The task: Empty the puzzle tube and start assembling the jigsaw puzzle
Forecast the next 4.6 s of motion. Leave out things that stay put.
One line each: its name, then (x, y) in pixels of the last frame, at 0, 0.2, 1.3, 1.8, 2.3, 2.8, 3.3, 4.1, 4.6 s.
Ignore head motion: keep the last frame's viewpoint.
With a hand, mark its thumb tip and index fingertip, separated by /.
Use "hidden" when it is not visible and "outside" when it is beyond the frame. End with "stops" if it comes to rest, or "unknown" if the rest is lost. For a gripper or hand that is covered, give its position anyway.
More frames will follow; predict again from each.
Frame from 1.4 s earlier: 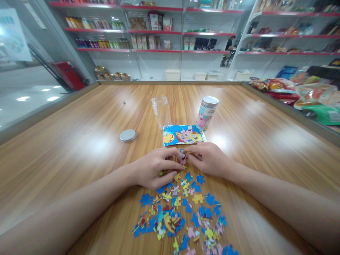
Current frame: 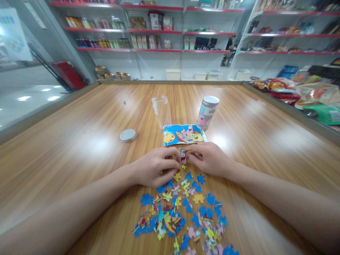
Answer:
left hand: (176, 170)/(184, 172) (175, 170)/(182, 172) (175, 170)/(176, 175) (161, 141)/(161, 148) (175, 173)/(178, 177) (174, 173)/(176, 176) (161, 151)/(148, 163) (171, 201)/(159, 203) (177, 215)/(162, 218)
right hand: (190, 155)/(184, 154) (191, 155)/(184, 150) (190, 156)/(185, 152) (190, 156)/(184, 152) (197, 179)/(190, 186) (199, 174)/(193, 177) (218, 170)/(216, 173) (214, 202)/(211, 200) unknown

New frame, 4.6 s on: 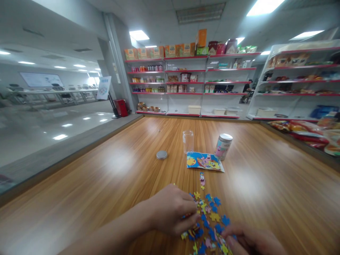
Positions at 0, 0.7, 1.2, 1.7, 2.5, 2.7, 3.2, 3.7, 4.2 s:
blue and yellow puzzle piece: hidden hidden hidden hidden (217, 231) (218, 233) (239, 207) stops
left hand: (197, 217)/(185, 219) (189, 221)/(186, 216) (189, 229)/(191, 226) (195, 248)/(203, 244) (210, 232)/(213, 233) (213, 233)/(215, 233) (196, 213)/(205, 209) (191, 218)/(197, 217) (198, 245)/(208, 235)

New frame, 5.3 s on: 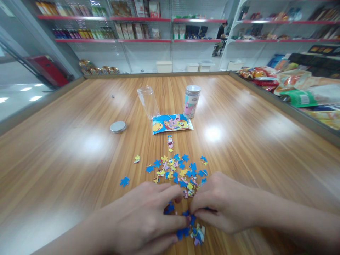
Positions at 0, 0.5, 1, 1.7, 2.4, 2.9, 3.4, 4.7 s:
left hand: (173, 236)/(188, 225) (174, 216)/(184, 206) (171, 209)/(182, 198) (169, 201)/(179, 192) (167, 200)/(178, 194) (168, 205)/(178, 201) (165, 200)/(168, 200) (158, 206)/(156, 199)
right hand: (202, 212)/(202, 221) (201, 212)/(201, 220) (201, 212)/(195, 215) (202, 216)/(203, 218) (202, 216)/(209, 220) (203, 217)/(202, 221) (199, 208)/(191, 206) (197, 201)/(186, 207)

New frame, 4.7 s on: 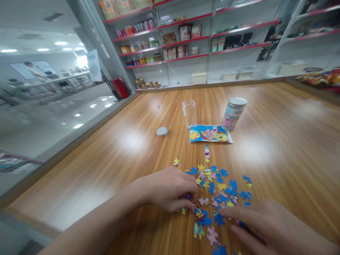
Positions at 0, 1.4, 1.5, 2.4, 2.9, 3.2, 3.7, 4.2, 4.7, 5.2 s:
left hand: (194, 212)/(192, 205) (180, 197)/(169, 187) (182, 198)/(172, 188) (181, 194)/(182, 189) (213, 153)/(210, 150) (205, 152)/(209, 153) (206, 157)/(211, 158) (206, 156)/(212, 158) (205, 157)/(214, 157) (205, 158)/(213, 159)
right hand: (238, 226)/(224, 227) (238, 226)/(231, 233) (238, 226)/(231, 232) (238, 229)/(230, 235) (218, 151)/(218, 156) (220, 153)/(221, 159) (222, 155)/(215, 151) (221, 155)/(217, 154) (220, 159)/(215, 156) (220, 159)/(216, 156)

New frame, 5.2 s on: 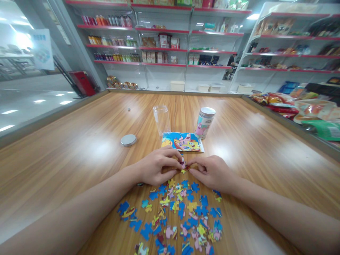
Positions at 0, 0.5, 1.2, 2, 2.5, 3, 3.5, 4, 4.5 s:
left hand: (176, 171)/(185, 172) (176, 173)/(188, 171) (176, 174)/(187, 172) (176, 165)/(182, 165) stops

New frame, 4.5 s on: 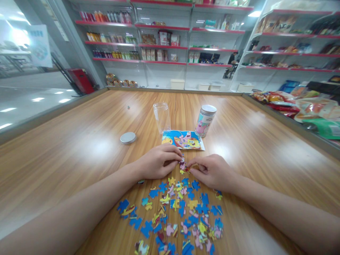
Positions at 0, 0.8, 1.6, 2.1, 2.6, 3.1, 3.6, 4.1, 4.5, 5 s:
left hand: (177, 163)/(184, 163) (180, 165)/(185, 162) (181, 163)/(184, 162) (180, 163)/(184, 162) (180, 162)/(184, 162) (181, 165)/(184, 163) (178, 167)/(186, 168) (174, 166)/(187, 167) (174, 166)/(186, 170) (175, 166)/(186, 170)

